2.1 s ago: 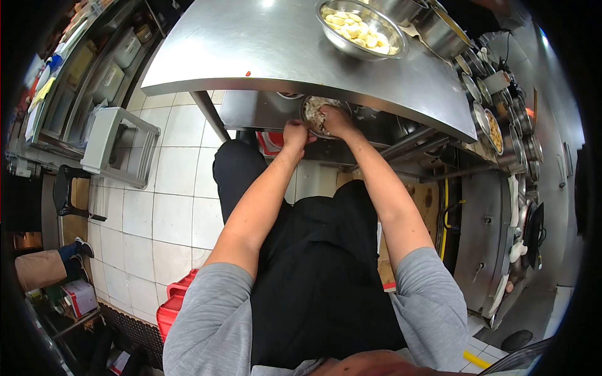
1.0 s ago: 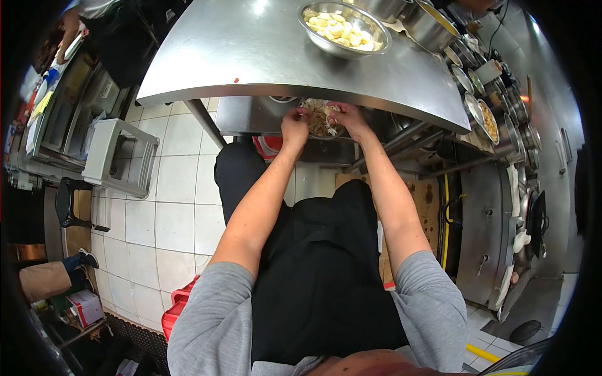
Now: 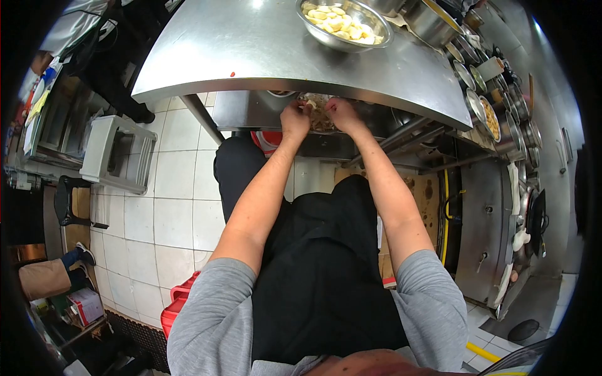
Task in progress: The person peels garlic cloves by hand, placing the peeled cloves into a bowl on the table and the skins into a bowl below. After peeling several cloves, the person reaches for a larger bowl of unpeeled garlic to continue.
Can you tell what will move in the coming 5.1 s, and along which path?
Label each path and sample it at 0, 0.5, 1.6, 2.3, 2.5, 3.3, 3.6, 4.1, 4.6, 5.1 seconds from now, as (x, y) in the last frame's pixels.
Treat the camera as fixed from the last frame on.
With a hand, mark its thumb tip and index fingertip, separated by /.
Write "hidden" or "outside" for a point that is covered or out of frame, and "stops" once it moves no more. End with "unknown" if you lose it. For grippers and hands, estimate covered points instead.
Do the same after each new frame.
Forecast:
garlic clove: hidden hidden (321, 106) (337, 123) (342, 129) (321, 149) (326, 152) (331, 156) (332, 150) (333, 146)
left hand: (309, 106)/(305, 106) (305, 107)/(301, 107) (312, 107)/(310, 109) (384, 88)/(392, 81) (391, 19)/(404, 5) (322, 139)/(323, 140) (326, 143)/(326, 140) (331, 147)/(333, 145) stops
right hand: (331, 110)/(327, 104) (323, 116)/(318, 112) (322, 109)/(320, 103) (339, 127)/(338, 124) (345, 132)/(343, 128) (328, 154)/(324, 149) (331, 155)/(330, 149) (337, 157)/(338, 155) stops

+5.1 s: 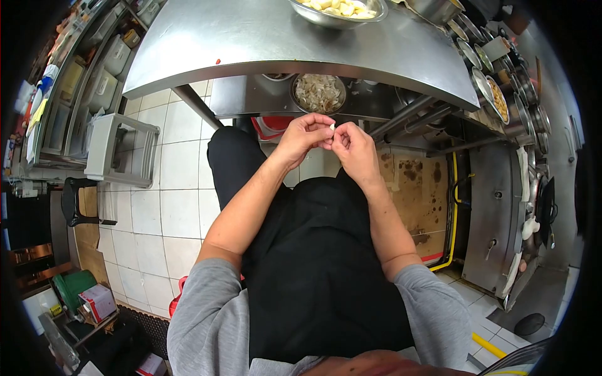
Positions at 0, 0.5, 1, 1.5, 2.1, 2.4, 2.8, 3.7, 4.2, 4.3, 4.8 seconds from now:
garlic clove: (332, 128) (321, 119) (314, 110) (323, 119) (325, 121) (327, 123) (322, 119) (328, 118) (329, 124) (327, 124) (321, 116)
left hand: (329, 129)/(331, 124) (321, 124)/(322, 115) (308, 107)/(309, 102) (318, 115)/(319, 110) (320, 115)/(322, 110) (323, 117)/(325, 111) (320, 117)/(326, 111) (324, 117)/(325, 110) (326, 122)/(330, 115) (325, 123)/(331, 117) (320, 118)/(318, 112)
right hand: (336, 138)/(340, 134) (340, 102)/(342, 100) (326, 111)/(326, 106) (328, 125)/(329, 119) (329, 121)/(329, 119) (331, 126)/(333, 125) (337, 105)/(339, 105) (336, 125)/(337, 120) (336, 130)/(340, 128) (339, 127)/(342, 126) (331, 118)/(329, 114)

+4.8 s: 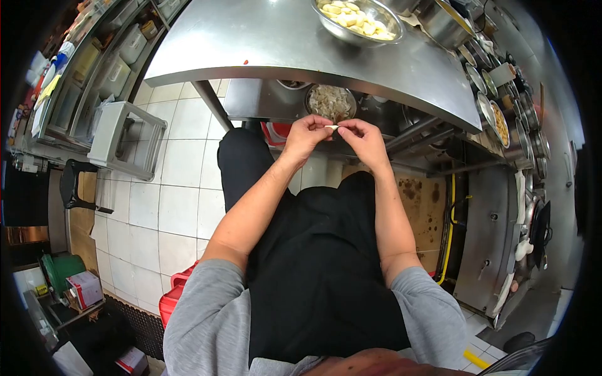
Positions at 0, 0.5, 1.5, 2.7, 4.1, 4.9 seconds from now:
garlic clove: (332, 127) (340, 135) (340, 135) (347, 138) stops
left hand: (331, 129)/(330, 123) (340, 138)/(342, 131) (339, 136)/(341, 128) (345, 142)/(344, 137) stops
right hand: (342, 130)/(340, 126) (347, 142)/(350, 139) (349, 134)/(348, 134) (353, 138)/(351, 135) stops

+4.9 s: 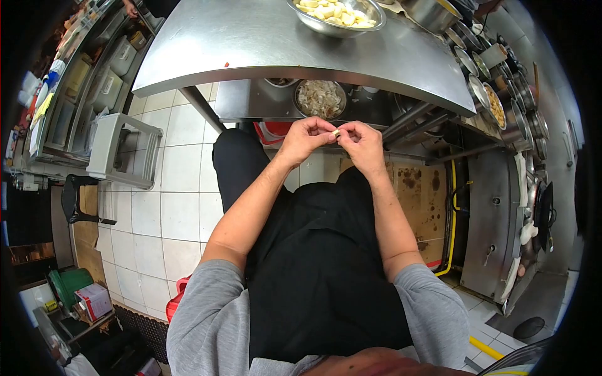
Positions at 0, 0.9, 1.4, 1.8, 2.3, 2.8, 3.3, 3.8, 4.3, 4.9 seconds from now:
garlic clove: (336, 133) (333, 128) (318, 117) (313, 113) (326, 121) (325, 124) (325, 126) (329, 128) stops
left hand: (333, 136)/(334, 130) (331, 131)/(334, 122) (316, 118)/(315, 111) (311, 115)/(309, 108) (325, 123)/(323, 116) (325, 124)/(322, 118) (326, 126)/(324, 121) (331, 132)/(329, 121) (329, 133)/(328, 117) (331, 131)/(329, 127)
right hand: (342, 132)/(342, 129) (339, 130)/(338, 128) (339, 112)/(339, 110) (330, 109)/(331, 108) (335, 123)/(333, 124) (333, 130)/(334, 128) (333, 134)/(334, 134) (336, 134)/(341, 132) (348, 121)/(350, 121) (336, 129)/(337, 127)

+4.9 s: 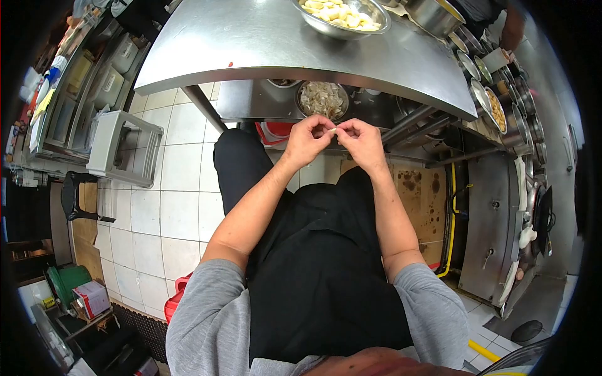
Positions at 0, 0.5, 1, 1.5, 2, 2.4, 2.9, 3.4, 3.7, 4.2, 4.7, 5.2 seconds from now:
garlic clove: (333, 131) (332, 132) (334, 129) (330, 125) (326, 122) (328, 122) (330, 126) (323, 121) (317, 118) (328, 122) (329, 129) (330, 129)
left hand: (334, 133)/(331, 129) (330, 135)/(330, 130) (333, 133)/(335, 125) (330, 130)/(330, 121) (323, 124)/(323, 115) (322, 124)/(323, 116) (327, 129)/(327, 115) (324, 125)/(322, 112) (318, 122)/(315, 109) (326, 126)/(329, 113) (329, 133)/(332, 118) (329, 133)/(333, 116)
right hand: (339, 131)/(339, 129) (341, 132)/(339, 131) (343, 128)/(340, 127) (339, 127)/(337, 124) (342, 129)/(341, 125) (346, 128)/(345, 125) (338, 133)/(339, 127) (344, 113)/(345, 111) (327, 96)/(327, 89) (334, 125)/(332, 123) (336, 129)/(335, 128) (336, 130)/(334, 129)

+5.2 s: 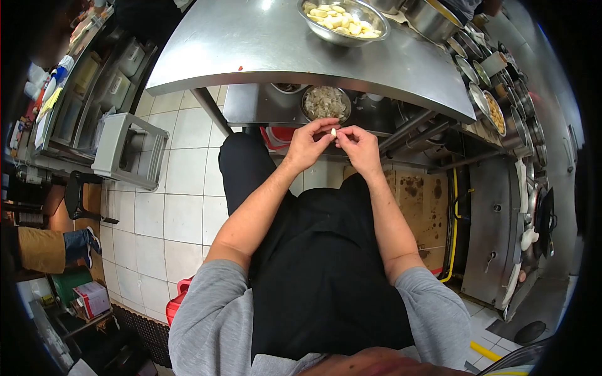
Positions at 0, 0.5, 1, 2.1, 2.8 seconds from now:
steel bowl of peeled garlic: (344, 22) (344, 22) (344, 22) (344, 22) (329, 17)
left hand: (333, 137)/(336, 120) (333, 138)/(338, 122) (330, 142)/(337, 127) (326, 133)/(325, 129) (305, 42)/(305, 34)
right hand: (339, 134)/(337, 133) (339, 138)/(341, 136) (337, 138)/(337, 138) (353, 141)/(353, 136) (446, 72)/(444, 66)

